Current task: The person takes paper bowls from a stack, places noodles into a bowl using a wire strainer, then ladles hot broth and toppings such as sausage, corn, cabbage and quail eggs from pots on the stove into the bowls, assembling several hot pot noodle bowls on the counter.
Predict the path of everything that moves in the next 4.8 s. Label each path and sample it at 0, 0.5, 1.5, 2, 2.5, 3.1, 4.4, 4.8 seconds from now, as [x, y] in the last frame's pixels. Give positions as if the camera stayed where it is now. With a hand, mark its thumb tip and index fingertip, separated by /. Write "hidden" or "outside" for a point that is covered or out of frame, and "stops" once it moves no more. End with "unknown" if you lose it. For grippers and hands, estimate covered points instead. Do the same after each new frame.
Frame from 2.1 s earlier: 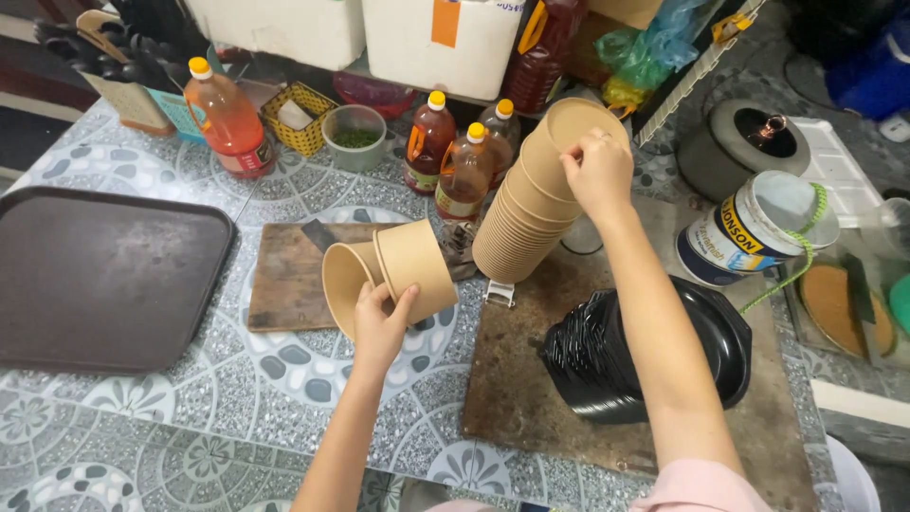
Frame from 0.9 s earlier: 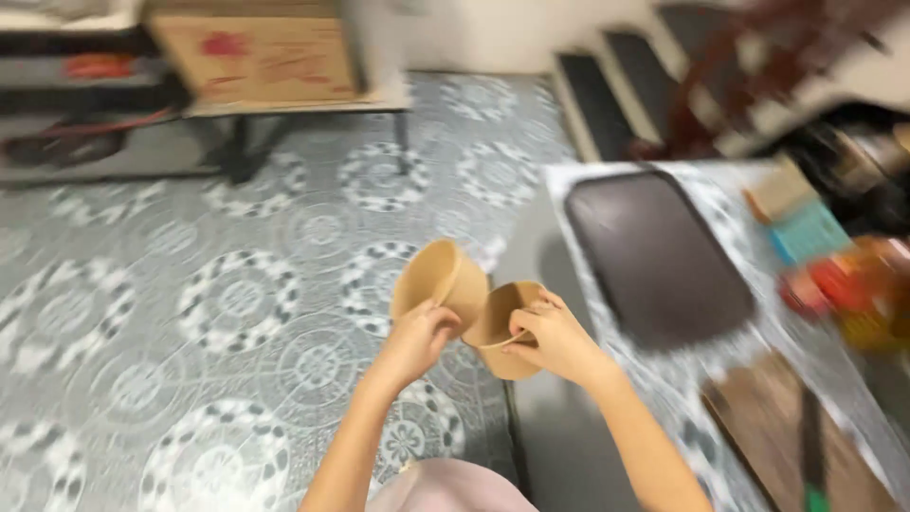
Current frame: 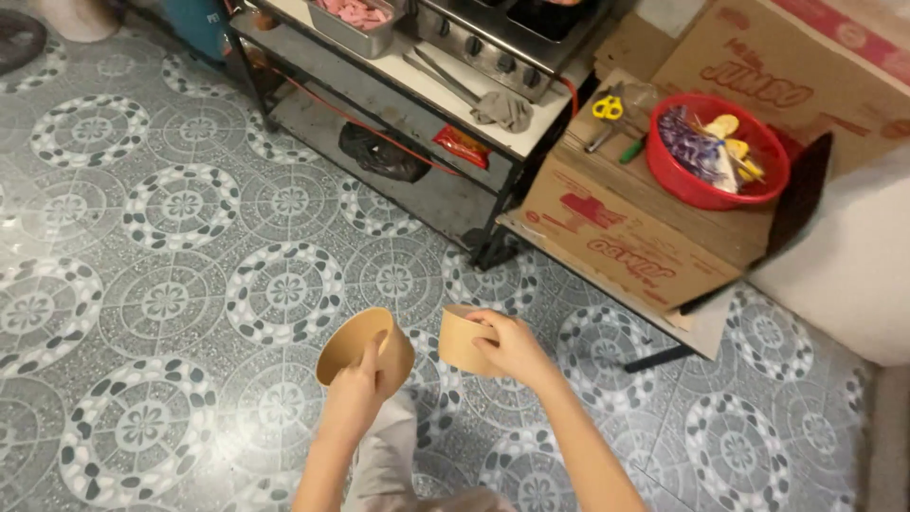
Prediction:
brown paper bowl: [365, 351] [332, 220] [386, 76] [421, 63] [418, 51] stops
brown paper bowl: [472, 341] [389, 167] [451, 91] [477, 79] [467, 74] stops
metal tongs: [444, 77] [444, 77] [534, 118] [692, 150] [678, 138] stops
wire strainer with grey handle: [630, 108] [630, 108] [630, 108] [630, 108] [630, 108] [641, 107] outside outside
left hand: [376, 374]/[379, 337] [367, 209]/[369, 207] [421, 106]/[421, 107] [451, 85]/[455, 83] [427, 79]/[439, 53] [582, 134]/[600, 109] [406, 54]/[394, 61] [411, 53]/[406, 66]
right hand: [478, 343]/[471, 320] [384, 179]/[380, 172] [531, 145]/[545, 135] [679, 176]/[696, 180] [584, 157]/[605, 159] [610, 165]/[626, 164] [528, 2]/outside [501, 4]/outside

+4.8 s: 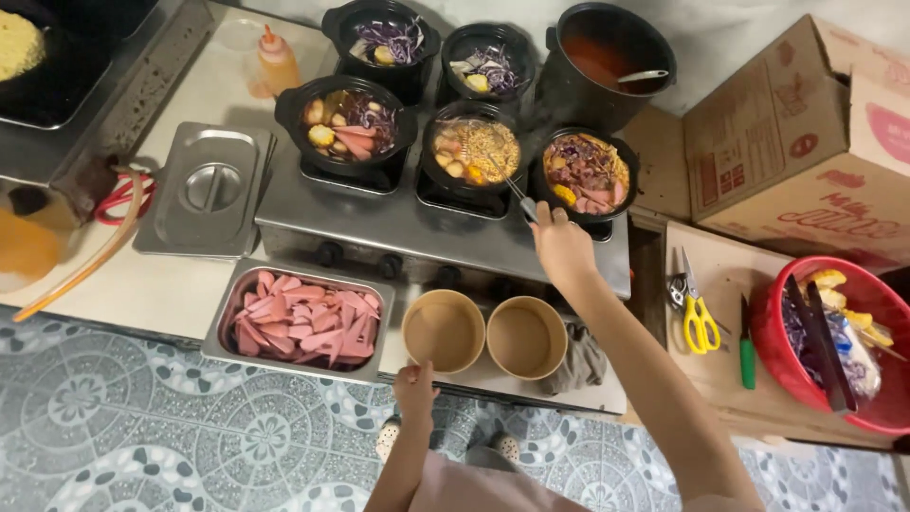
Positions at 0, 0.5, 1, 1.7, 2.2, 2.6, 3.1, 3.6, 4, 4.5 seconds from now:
brown paper bowl: [442, 331] [447, 346] [458, 340] [450, 286] [440, 258] [439, 243] [440, 249] [435, 243] stops
wire strainer with grey handle: [488, 154] [501, 137] [509, 150] [495, 156] [489, 159] [492, 153] [491, 144] [489, 162] stops
clump of yellow noodles: [491, 149] [491, 149] [479, 156] [475, 155] [474, 160] [477, 154] [476, 159] [471, 161] stops
left hand: [432, 341]/[426, 351] [431, 359]/[422, 366] [439, 364]/[416, 350] [432, 327]/[401, 305] [426, 297]/[394, 285] [426, 281]/[391, 273] [430, 287]/[394, 277] [423, 282]/[388, 273] [421, 278]/[388, 271] [418, 271]/[383, 265]
right hand: [531, 223]/[542, 201] [552, 201]/[568, 194] [558, 207]/[557, 231] [544, 217]/[531, 242] [549, 224]/[541, 241] [552, 225]/[541, 243] [559, 223]/[565, 243] [544, 228]/[543, 248] [543, 231]/[538, 246] [544, 235]/[538, 252]

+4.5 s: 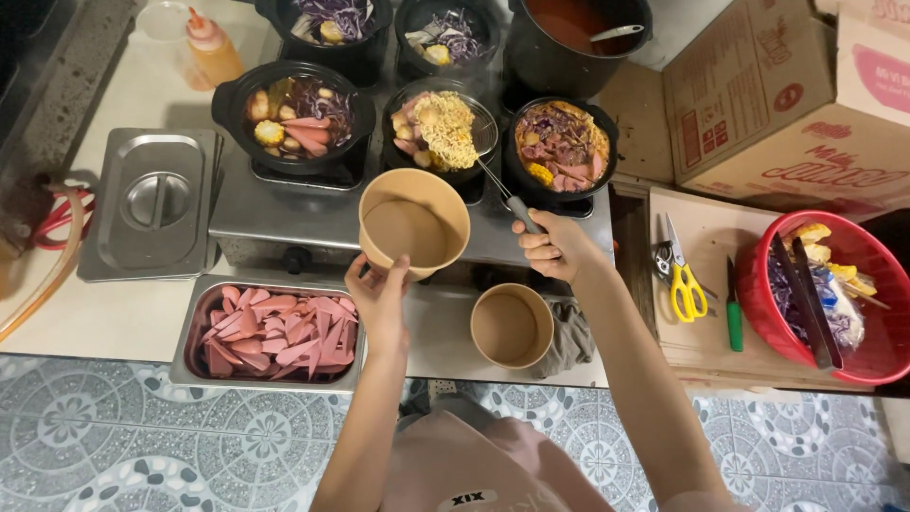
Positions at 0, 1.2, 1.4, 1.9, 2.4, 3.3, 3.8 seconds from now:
brown paper bowl: [414, 223] [402, 198] [404, 195] [407, 171] [429, 135] [449, 130] [458, 135]
wire strainer with grey handle: [466, 134] [483, 67] [487, 53] [492, 24] [509, 0] [470, 122] [475, 120]
clump of yellow noodles: [446, 131] [452, 76] [455, 63] [458, 42] [458, 27] [455, 127] [460, 139]
left hand: [403, 261]/[366, 256] [397, 221]/[350, 219] [398, 209]/[351, 209] [406, 167]/[348, 179] [444, 129]/[376, 153] [440, 147]/[395, 149] [439, 153]/[396, 163]
right hand: [532, 211]/[527, 229] [558, 158]/[549, 177] [564, 147]/[553, 165] [579, 124]/[567, 143] [609, 110]/[585, 142] [573, 240]/[580, 253] [595, 262]/[622, 267]

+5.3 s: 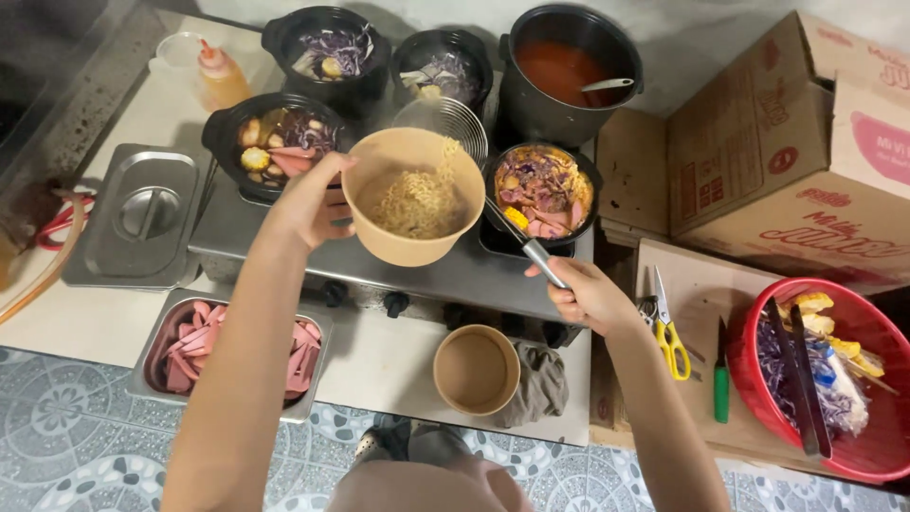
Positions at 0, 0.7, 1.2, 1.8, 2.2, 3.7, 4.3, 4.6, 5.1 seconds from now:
brown paper bowl: [412, 195] [411, 201] [399, 177] [384, 167] [324, 212] [342, 249] [344, 251] [338, 252] [345, 245]
wire strainer with grey handle: [449, 131] [467, 106] [411, 104] [424, 70] [435, 147] [431, 173] [431, 173] [435, 176] [447, 176]
clump of yellow noodles: [418, 202] [417, 208] [401, 181] [385, 170] [326, 218] [343, 254] [345, 256] [338, 258] [343, 251]
scoop of corn, sausage and toppings: [372, 169] [372, 169] [372, 169] [372, 169] [372, 169] [373, 173] [373, 168] [378, 172] [391, 170]
left hand: [349, 160]/[354, 168] [349, 178]/[356, 185] [342, 165]/[344, 173] [324, 164]/[326, 177] [265, 232]/[256, 237] [286, 269]/[275, 272] [289, 271]/[279, 273] [285, 272]/[274, 276] [296, 266]/[280, 268]
right hand: [554, 260]/[533, 276] [590, 237]/[568, 249] [576, 284]/[581, 257] [556, 253]/[564, 228] [503, 235]/[518, 228] [515, 232]/[523, 263] [505, 244]/[502, 273] [521, 243]/[515, 269] [533, 253]/[524, 277]

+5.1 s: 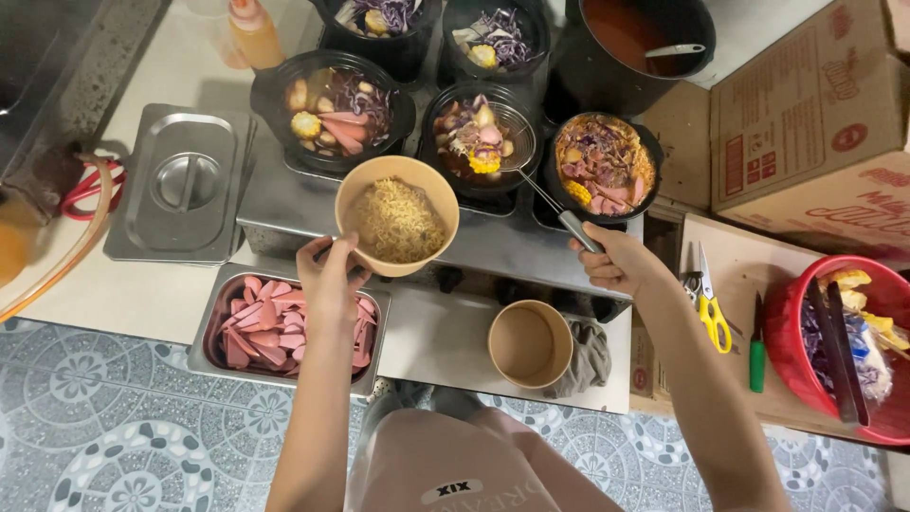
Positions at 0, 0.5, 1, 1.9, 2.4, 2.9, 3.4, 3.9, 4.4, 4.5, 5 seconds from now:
brown paper bowl: [397, 215] [407, 186] [413, 172] [461, 149] [481, 159] [467, 169] [403, 193] [399, 226] [413, 231] stops
wire strainer with grey handle: [500, 142] [524, 109] [523, 114] [498, 141] [502, 147] [518, 109] [511, 107] [487, 157] [503, 118] [505, 120] [488, 151]
clump of yellow noodles: [395, 220] [404, 190] [409, 174] hidden hidden hidden hidden hidden hidden hidden hidden
scoop of corn, sausage and toppings: [476, 138] [499, 104] [497, 108] [474, 144] [476, 155] [464, 166] [400, 193] [397, 227] [410, 231] stops
left hand: [351, 237]/[328, 238] [371, 209]/[339, 209] [382, 190]/[341, 188] [442, 166]/[395, 162] [452, 179]/[414, 175] [433, 192]/[407, 189] [370, 229]/[351, 225] [365, 265]/[350, 260] [380, 269]/[359, 261] stops
right hand: [588, 224]/[579, 249] [617, 212]/[605, 238] [621, 217]/[606, 244] [627, 261]/[619, 296] [635, 281]/[660, 299] [650, 273]/[665, 271] [603, 213]/[623, 217] [578, 235]/[596, 213] [588, 176]/[612, 174] [599, 172]/[628, 181] [599, 192]/[593, 201]

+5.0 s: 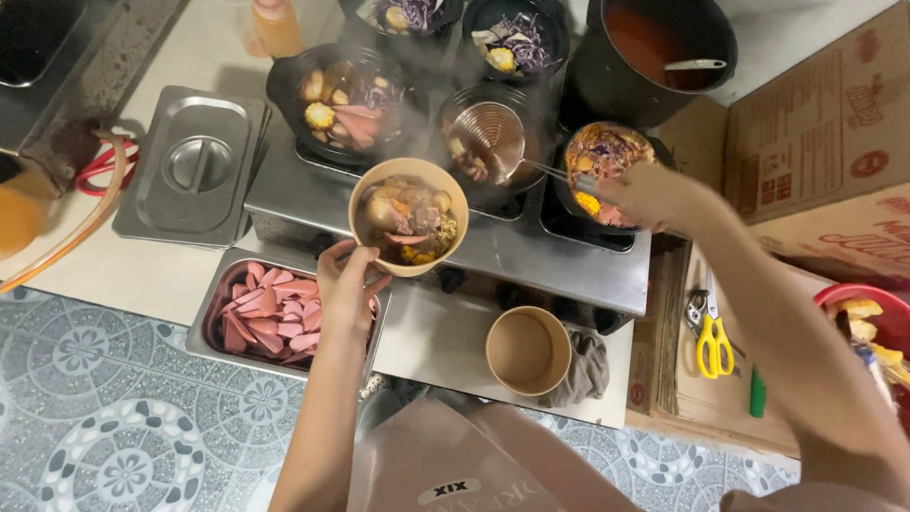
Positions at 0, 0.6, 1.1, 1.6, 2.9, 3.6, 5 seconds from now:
brown paper bowl: [408, 216] [414, 223] [425, 210] [434, 196] [467, 192] [409, 214] [419, 234]
wire strainer with grey handle: [492, 142] [498, 151] [535, 117] [555, 98] [516, 138] [531, 117] [506, 142]
scoop of corn, sausage and toppings: [407, 218] [414, 226] [424, 213] [431, 195] [465, 204] [408, 230] [418, 247]
left hand: [372, 251]/[354, 243] [378, 255]/[360, 248] [393, 240]/[371, 233] [400, 219]/[373, 213] [422, 222]/[403, 213] [370, 253]/[352, 242] [380, 268]/[363, 257]
right hand: [599, 190]/[594, 200] [594, 229]/[581, 259] [636, 222]/[617, 250] [663, 211]/[641, 243] [665, 309]/[683, 300] [608, 213]/[628, 217] [622, 214]/[607, 244]

